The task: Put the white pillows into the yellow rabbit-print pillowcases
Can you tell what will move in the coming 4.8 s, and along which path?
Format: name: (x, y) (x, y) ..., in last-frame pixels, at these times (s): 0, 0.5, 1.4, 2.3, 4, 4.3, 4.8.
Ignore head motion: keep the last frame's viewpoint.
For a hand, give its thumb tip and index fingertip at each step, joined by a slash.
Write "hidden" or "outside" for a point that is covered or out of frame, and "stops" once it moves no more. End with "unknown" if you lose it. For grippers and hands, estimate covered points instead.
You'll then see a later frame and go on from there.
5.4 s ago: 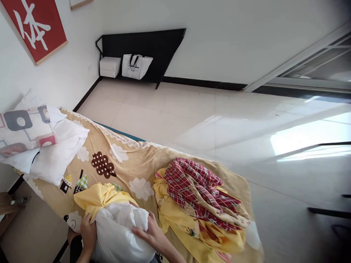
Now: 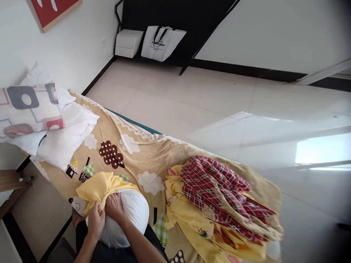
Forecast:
white pillow: (123, 218) (121, 216) (127, 230) (120, 229) (111, 202) (113, 215) (111, 201)
yellow rabbit-print pillowcase: (102, 188) (101, 188) hidden (104, 191) (107, 174) (105, 180) (107, 168)
left hand: (101, 209)/(102, 208) (92, 224)/(94, 212) unknown
right hand: (104, 204)/(102, 198) (106, 203)/(104, 197) (114, 216)/(114, 210) (119, 217)/(112, 209) (110, 198)/(105, 188) (122, 198)/(122, 182) (142, 188)/(135, 187)

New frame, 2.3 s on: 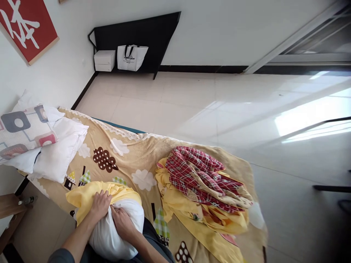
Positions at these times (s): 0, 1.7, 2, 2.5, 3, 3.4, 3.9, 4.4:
white pillow: (116, 229) (106, 205) (106, 214) (105, 202) (98, 189) (99, 218) (100, 219) (87, 235)
yellow rabbit-print pillowcase: (99, 196) (99, 179) (97, 184) (98, 173) (92, 156) (95, 169) (96, 188) (93, 205)
left hand: (106, 199)/(110, 200) (88, 191)/(93, 191) (91, 196)/(96, 200) (71, 197)/(74, 197) (70, 185)/(69, 192) (71, 184)/(70, 196) (89, 220)/(84, 229) (69, 194)/(70, 186)
right hand: (114, 217)/(107, 211) (105, 201)/(100, 193) (113, 197)/(111, 183) (130, 186)/(125, 186) (119, 181)/(115, 182) (109, 195)/(105, 198) unknown

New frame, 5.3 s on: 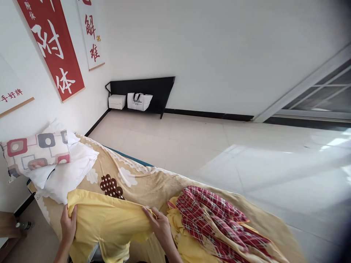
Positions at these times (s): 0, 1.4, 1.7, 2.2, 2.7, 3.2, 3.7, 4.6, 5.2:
white pillow: (95, 252) hidden hidden (116, 257) (119, 252) (119, 261) (120, 260) (123, 255) (109, 247)
yellow rabbit-print pillowcase: (107, 221) (113, 232) (117, 235) (119, 226) (119, 224) (114, 227) (117, 230) (119, 226) (111, 218)
right hand: (142, 208)/(146, 218) (114, 199)/(119, 204) (116, 198)/(116, 201) (125, 189)/(124, 192) (129, 185)/(127, 186) (128, 212)/(124, 204) (113, 211)/(111, 208) (110, 205)/(113, 214) (135, 226)/(129, 190)

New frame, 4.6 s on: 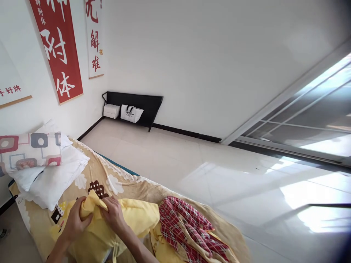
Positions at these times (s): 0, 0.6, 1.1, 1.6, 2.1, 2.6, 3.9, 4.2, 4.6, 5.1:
white pillow: (110, 256) (96, 249) (89, 252) (86, 245) (110, 239) (120, 240) (107, 251) (106, 251) (102, 249) (96, 255)
yellow rabbit-print pillowcase: (107, 228) (100, 221) (95, 220) (88, 214) (103, 205) (106, 208) (106, 225) (106, 225) (103, 223) (102, 225)
left hand: (91, 215)/(87, 203) (70, 203)/(72, 199) (61, 200)/(63, 199) (48, 199)/(48, 199) (47, 205)/(48, 204) (64, 210)/(60, 206) (104, 200)/(101, 202) (99, 203)/(99, 207) (95, 197)/(96, 203) (90, 196)/(89, 201)
right hand: (101, 208)/(102, 216) (122, 229)/(118, 194) (125, 206)/(122, 203) (120, 195)/(126, 200) (132, 177)/(132, 177) (133, 178)/(133, 179) (106, 200)/(104, 189) unknown

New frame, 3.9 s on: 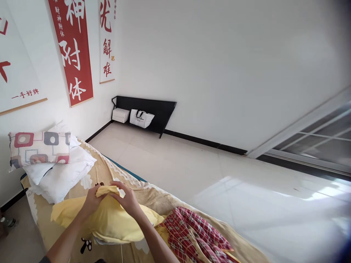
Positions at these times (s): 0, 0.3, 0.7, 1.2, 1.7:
white pillow: (110, 240) (109, 239) (105, 238) (100, 241) hidden
left hand: (109, 194)/(107, 197) (104, 196)/(104, 200) (101, 191)/(102, 196) (97, 188)/(96, 192) (95, 186)/(100, 183)

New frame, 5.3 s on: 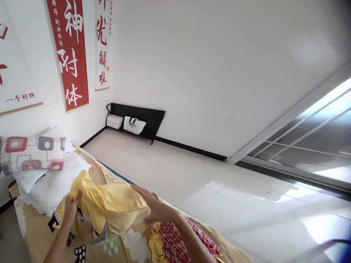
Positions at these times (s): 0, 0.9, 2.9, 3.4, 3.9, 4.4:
yellow rabbit-print pillowcase: hidden (89, 217) (96, 225) stops
right hand: (140, 220)/(128, 186) (129, 195)/(125, 196) (115, 198)/(113, 199) (111, 203)/(108, 197) (105, 200)/(106, 201) (109, 203)/(109, 204)

